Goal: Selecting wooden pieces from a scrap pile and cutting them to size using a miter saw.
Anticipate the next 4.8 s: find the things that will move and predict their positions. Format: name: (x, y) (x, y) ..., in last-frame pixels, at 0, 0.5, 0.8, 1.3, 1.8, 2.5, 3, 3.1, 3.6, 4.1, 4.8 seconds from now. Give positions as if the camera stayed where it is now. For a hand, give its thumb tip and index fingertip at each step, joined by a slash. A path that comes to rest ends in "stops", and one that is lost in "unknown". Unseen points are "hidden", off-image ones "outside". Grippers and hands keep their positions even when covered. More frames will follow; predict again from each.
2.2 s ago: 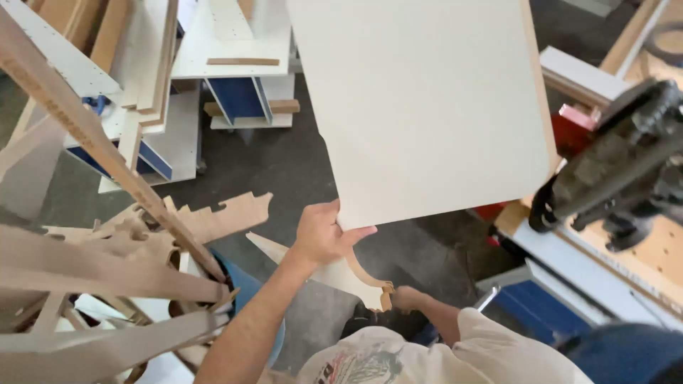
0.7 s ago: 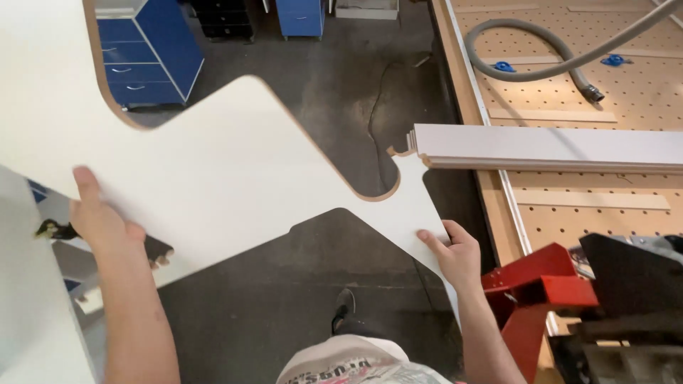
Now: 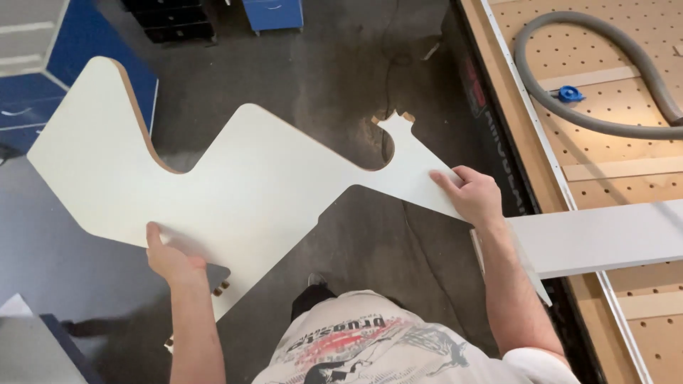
large white shaped board: (213, 208) (252, 14) outside outside outside outside outside outside outside outside outside
left hand: (146, 212)/(153, 233) outside/(209, 25) outside outside outside outside outside outside outside outside outside
right hand: (434, 174)/(449, 180) (418, 35)/(427, 50) outside outside outside outside outside outside outside outside outside

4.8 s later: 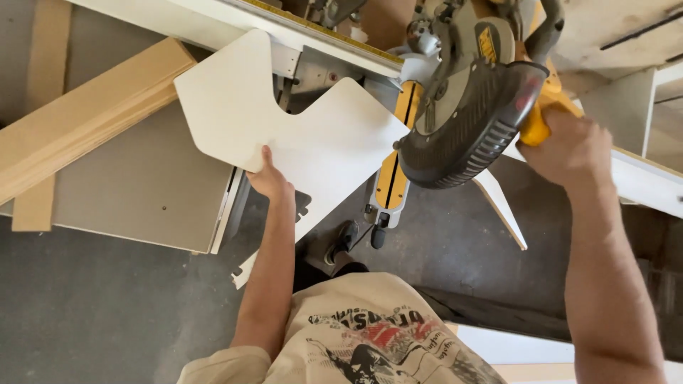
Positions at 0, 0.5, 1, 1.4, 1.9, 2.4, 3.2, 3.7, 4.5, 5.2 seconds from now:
large white shaped board: (286, 144) (291, 143) (289, 143) (290, 143) (288, 144) (287, 142) (255, 187) (130, 264) (61, 173) (173, 254)
yellow and black miter saw head: (470, 101) (460, 108) (454, 110) (449, 112) (446, 111) (479, 96) (488, 42) stops
left hand: (265, 147)/(253, 154) (264, 149)/(250, 161) (268, 149)/(249, 166) (268, 147)/(248, 165) (270, 145)/(251, 164) (265, 147)/(255, 156) (216, 198)/(195, 207) (36, 254)/(73, 207) (17, 195)/outside (39, 321)/(109, 301)
right hand: (520, 142)/(544, 129) (489, 158)/(513, 157) (481, 167)/(497, 156) (475, 166)/(489, 158) (461, 173)/(472, 159) (543, 91)/(581, 105) (513, 65)/(577, 33) (383, 265)/(384, 240) (310, 241)/(304, 223) (333, 226)/(337, 208)

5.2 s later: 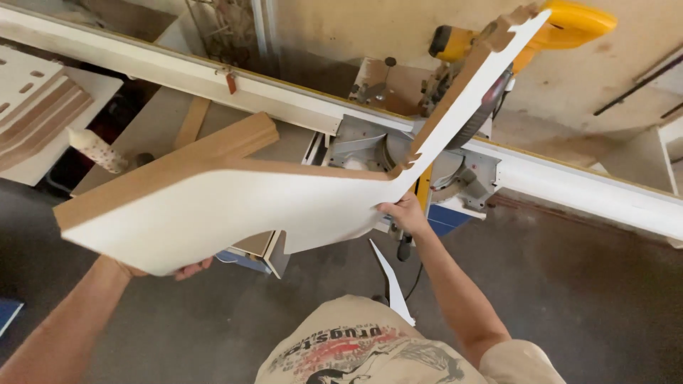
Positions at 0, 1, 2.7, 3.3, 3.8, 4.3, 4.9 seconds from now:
large white shaped board: (261, 203) (347, 205) (379, 201) (378, 194) (380, 197) (382, 197) (393, 188)
yellow and black miter saw head: (480, 80) (480, 80) (467, 108) (466, 129) (471, 136) (467, 137) (464, 129)
left hand: (183, 219)/(214, 234) (308, 224)/(282, 233) (347, 215)/(324, 229) (356, 224)/(328, 228) (354, 226)/(333, 235) (354, 227)/(332, 235) (374, 224)/(358, 237)
right hand: (372, 207)/(375, 192) (366, 229)/(369, 232) (529, 85)/(532, 76) (502, 156)/(513, 145) (504, 168)/(517, 152) (499, 168)/(509, 157) (502, 165)/(513, 152)

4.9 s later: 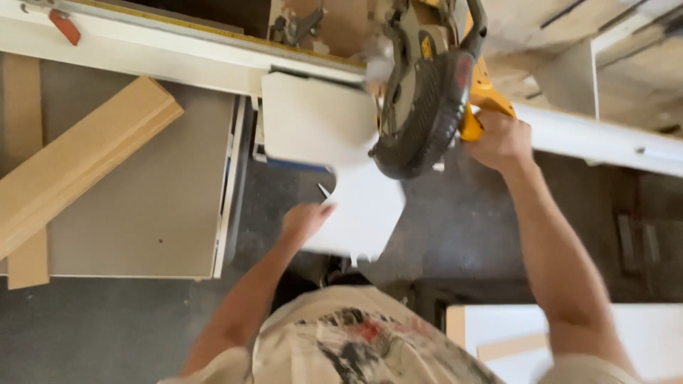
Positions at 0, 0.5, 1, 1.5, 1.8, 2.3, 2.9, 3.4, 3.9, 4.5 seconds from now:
large white shaped board: (347, 169) (335, 185) (338, 179) (335, 177) (332, 173) (336, 186) (336, 252) (358, 298) (452, 376) (355, 356)
yellow and black miter saw head: (427, 101) (437, 108) (427, 110) (421, 111) (417, 104) (444, 94) (437, 101) (437, 101) (437, 101) hidden
left hand: (332, 217)/(315, 229) (311, 225)/(291, 243) (313, 223)/(294, 235) (310, 223)/(291, 235) (307, 221)/(288, 233) (306, 217)/(284, 232) (288, 269)/(249, 287) (322, 321)/(294, 343) (438, 282)/(420, 286) (348, 253)/(342, 251)
right hand: (469, 144)/(478, 124) (481, 128)/(494, 111) (468, 146)/(476, 129) (456, 157)/(466, 146) (464, 144)/(470, 131) (513, 63)/(541, 48) (487, 128)/(508, 91) (418, 296)/(440, 255) outside (356, 372)/outside

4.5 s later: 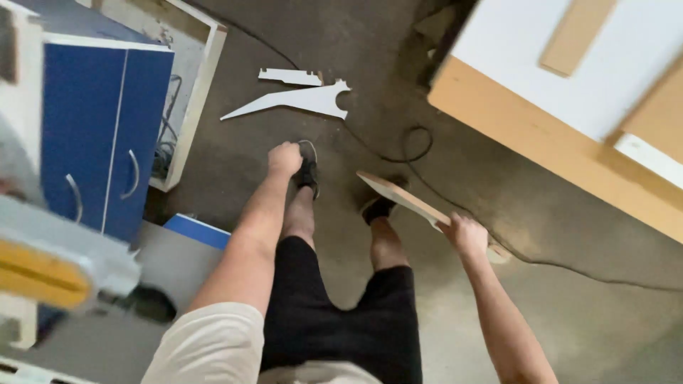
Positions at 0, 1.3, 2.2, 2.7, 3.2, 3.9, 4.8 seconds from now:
large white shaped board: (422, 210) (426, 208) outside hidden hidden outside outside
long tapered white offcut: (299, 100) (315, 64) outside outside outside outside outside
short notched white offcut: (290, 77) (280, 69) outside outside outside outside outside
left hand: (301, 150)/(297, 153) (311, 107)/(277, 55) outside outside outside outside outside
right hand: (436, 221)/(456, 223) (451, 235)/(463, 237) outside unknown

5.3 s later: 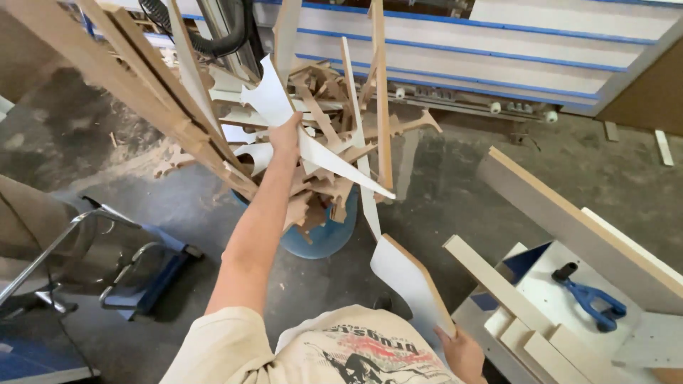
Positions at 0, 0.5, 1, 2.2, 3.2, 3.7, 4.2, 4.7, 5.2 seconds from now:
large white shaped board: (414, 288) (403, 265) (395, 256) (404, 257) (394, 258) (391, 263) (364, 278) (205, 323) (116, 209)
long tapered white offcut: (304, 141) (277, 134) (262, 87) (275, 117) (275, 109) (275, 109) (275, 109) hidden hidden
short notched white offcut: (309, 160) (335, 118) (335, 118) (335, 118) (306, 94) (313, 114) (303, 110) hidden hidden
left hand: (299, 115)/(285, 123) (273, 118)/(245, 123) (239, 63)/(215, 62) (269, 121)/(254, 124) (309, 109)/(320, 103) (312, 108)/(318, 106) (296, 241)/(301, 240) outside (84, 309)/(75, 305)
right hand: (435, 330)/(450, 341) (431, 302)/(443, 311) (420, 284)/(433, 297) (429, 284)/(440, 293) (420, 280)/(435, 286) (421, 285)/(437, 289) (397, 287)/(412, 281) (235, 330)/(252, 322) (121, 233)/(145, 225)

